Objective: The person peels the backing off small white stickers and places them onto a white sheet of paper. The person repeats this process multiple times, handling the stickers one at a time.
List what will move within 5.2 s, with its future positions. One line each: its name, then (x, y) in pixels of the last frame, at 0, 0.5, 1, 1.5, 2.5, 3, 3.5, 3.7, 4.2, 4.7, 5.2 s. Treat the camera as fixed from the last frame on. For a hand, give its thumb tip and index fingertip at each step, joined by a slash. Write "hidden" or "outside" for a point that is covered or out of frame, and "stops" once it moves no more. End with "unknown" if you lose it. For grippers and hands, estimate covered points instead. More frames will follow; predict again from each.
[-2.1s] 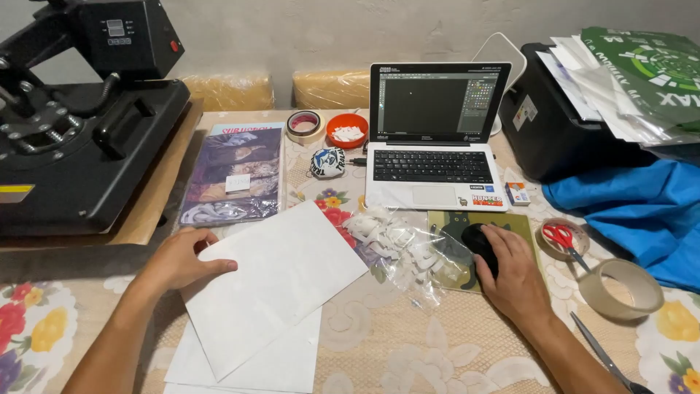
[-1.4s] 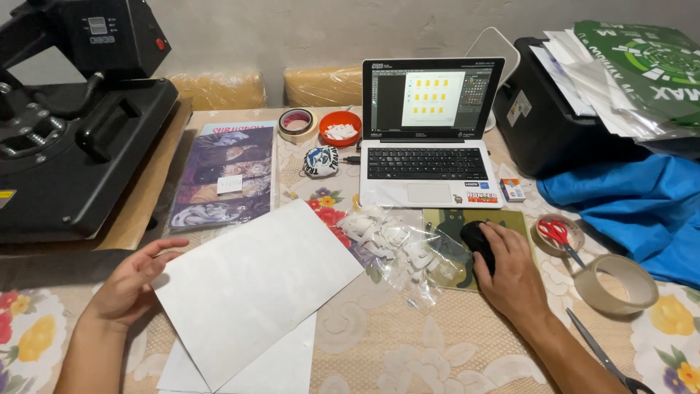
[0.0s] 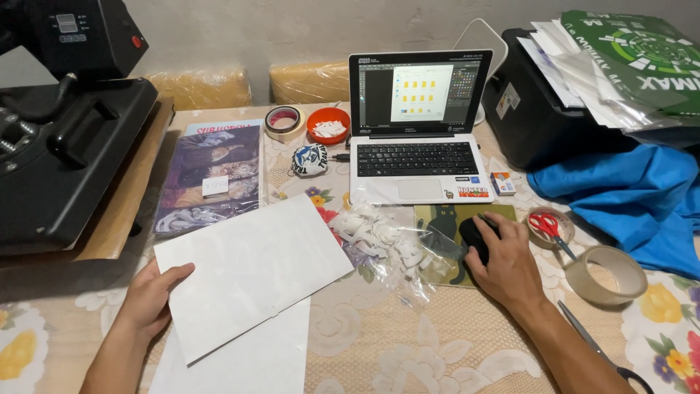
white sheet of paper: (252, 274) (254, 274) (253, 274) (254, 274) (255, 275) (250, 265) (253, 274) (253, 275) (251, 279) (229, 263) (295, 254)
left hand: (192, 267)/(191, 251) (193, 266)/(193, 251) (191, 268)/(187, 246) (191, 268)/(189, 248) (192, 268)/(190, 250) (179, 264)/(178, 242) (188, 266)/(186, 246) (188, 265)/(186, 246) (188, 266)/(184, 248) (144, 265)/(148, 233) (211, 256)/(210, 221)
right hand: (471, 248)/(477, 216) (471, 248)/(479, 216) (471, 248)/(479, 219) (473, 249)/(478, 218) (475, 249)/(476, 224) (466, 249)/(468, 221) (466, 250)/(467, 222) (467, 247)/(465, 223) (468, 247)/(466, 224) (475, 250)/(479, 224) (341, 333)/(338, 314)

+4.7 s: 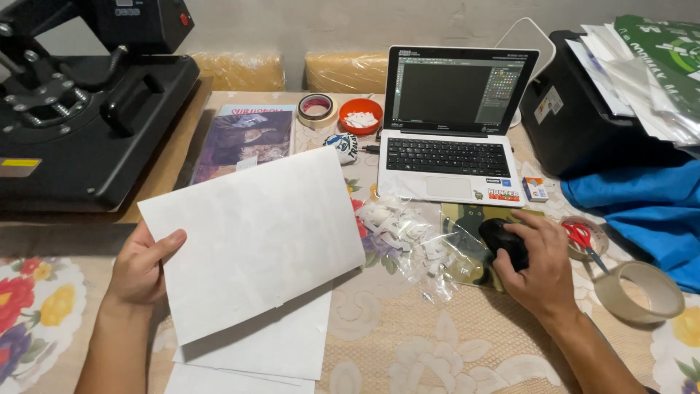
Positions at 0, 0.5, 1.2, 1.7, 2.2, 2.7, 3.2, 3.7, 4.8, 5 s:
white sheet of paper: (256, 241) (323, 237) (323, 240) (321, 243) (327, 238) (355, 253) (362, 254) (347, 231) (274, 245) (275, 245)
small white sticker strip: hidden hidden hidden hidden (348, 308) (349, 313) hidden hidden (507, 204) (510, 204)
left hand: (179, 235)/(184, 204) (245, 231)/(245, 198) (255, 233)/(253, 205) (250, 230)/(248, 205) (247, 232)/(250, 209) (278, 250)/(281, 233) (283, 253)/(286, 240) (276, 250)/(254, 242) (221, 237)/(199, 228) (223, 235)/(199, 227)
right hand: (502, 251)/(508, 226) (367, 317)/(367, 298) (371, 302)/(372, 299) (359, 305)/(360, 304) (355, 322)/(356, 318) (359, 315)/(357, 305) (373, 325)/(354, 314) (355, 298)/(348, 291) (493, 244)/(506, 210) (493, 244)/(508, 206)

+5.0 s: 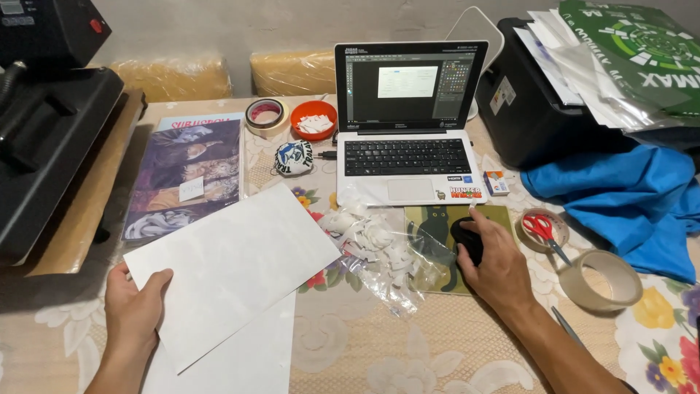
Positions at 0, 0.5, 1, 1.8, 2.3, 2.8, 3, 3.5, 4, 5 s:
white sheet of paper: (232, 273) (232, 273) (233, 273) (232, 273) (232, 273) (233, 273) (232, 274) (233, 272) (234, 272) (221, 283)
black computer mouse: (468, 239) (469, 238) (468, 238) (468, 238) (468, 238) (469, 239) (467, 239) (469, 238) (470, 238) (482, 244)
small white sticker strip: (472, 206) (473, 206) (472, 205) (472, 205) (472, 205) (471, 205) (471, 205) (473, 205) (474, 205) (429, 237)
left hand: (167, 271)/(139, 264) (169, 271)/(140, 265) (168, 271)/(140, 264) (168, 271)/(141, 264) (169, 271)/(141, 264) (169, 271)/(142, 265) (169, 271)/(142, 263) (170, 271)/(144, 264) (169, 270)/(142, 262) (186, 281)/(146, 259)
right hand: (460, 248)/(471, 208) (462, 247)/(471, 210) (462, 246)/(471, 210) (462, 247)/(470, 211) (462, 246)/(470, 211) (461, 247)/(470, 210) (461, 248)/(470, 210) (462, 246)/(471, 211) (463, 246)/(472, 210) (437, 279)/(429, 243)

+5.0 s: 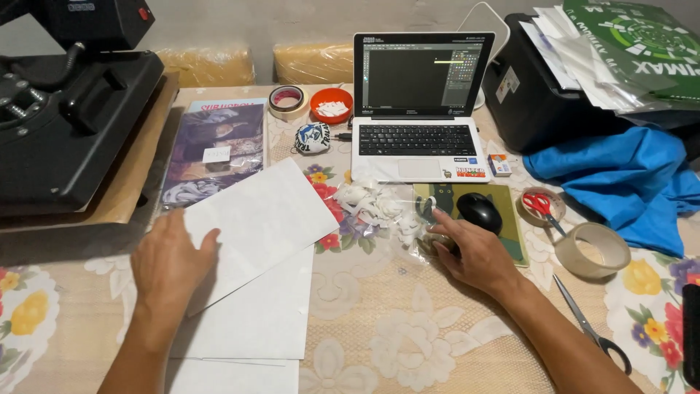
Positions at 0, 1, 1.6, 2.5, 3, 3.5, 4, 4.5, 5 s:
small white sticker strip: (432, 204) hidden hidden (452, 198) (431, 246) (424, 251) (425, 250) (428, 253) (428, 255)
left hand: (215, 235)/(180, 214) (406, 262)/(394, 239) (406, 262)/(395, 239) (416, 265)/(400, 231) (420, 248)/(421, 243) (416, 247)/(420, 238) (419, 254)/(426, 240) (425, 259)/(420, 243) (423, 254)/(413, 237)
right hand: (438, 244)/(432, 208) (430, 234)/(415, 208) (416, 247)/(407, 216) (453, 236)/(462, 199) (440, 247)/(448, 216) (431, 258)/(439, 250) (433, 256)/(445, 247) (434, 256)/(449, 251) (432, 262)/(444, 256)

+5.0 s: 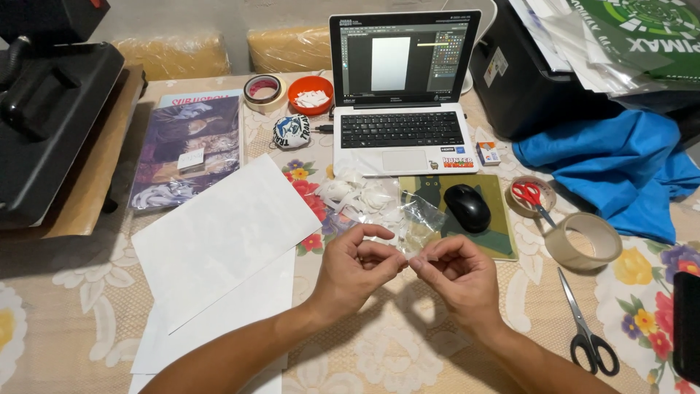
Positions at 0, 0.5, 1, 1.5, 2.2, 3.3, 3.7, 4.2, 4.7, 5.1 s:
small white sticker strip: (411, 259) (413, 259) (412, 260) (411, 262) (416, 259) (416, 259) (415, 264) (417, 264) (424, 254) (418, 259)
left hand: (405, 259)/(395, 241) (407, 262)/(397, 243) (407, 264)/(399, 244) (405, 269)/(401, 244) (414, 272)/(406, 239) (414, 269)/(414, 265) (409, 267)/(415, 258) (410, 268)/(415, 261) (412, 279)/(418, 260) (411, 274)/(408, 251)
right hand: (415, 266)/(428, 259) (414, 265)/(429, 259) (412, 267)/(429, 262) (412, 269)/(429, 264) (416, 268)/(434, 259) (418, 270)/(433, 271) (415, 275)/(427, 274) (413, 275)/(426, 273) (417, 271)/(431, 266) (416, 270)/(433, 266)

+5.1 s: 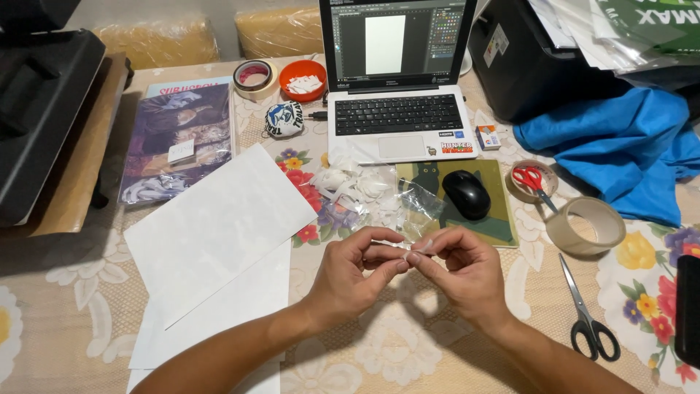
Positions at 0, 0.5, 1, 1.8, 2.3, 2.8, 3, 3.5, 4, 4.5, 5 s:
left hand: (407, 265)/(404, 242) (408, 260)/(400, 240) (407, 261)/(403, 240) (402, 257)/(406, 246) (406, 259)/(409, 250) (407, 260)/(409, 252) (406, 260)/(410, 251) (403, 257)/(409, 248) (403, 259)/(409, 250) (416, 271)/(405, 242) (411, 262)/(411, 261)
right hand: (413, 261)/(429, 257) (413, 259)/(431, 249) (418, 259)/(438, 234) (416, 258)/(420, 250) (419, 261)/(424, 253) (423, 259)/(442, 255) (421, 259)/(438, 247) (417, 261)/(433, 251) (417, 261)/(422, 242) (418, 259)/(420, 253) (419, 258)/(413, 258)

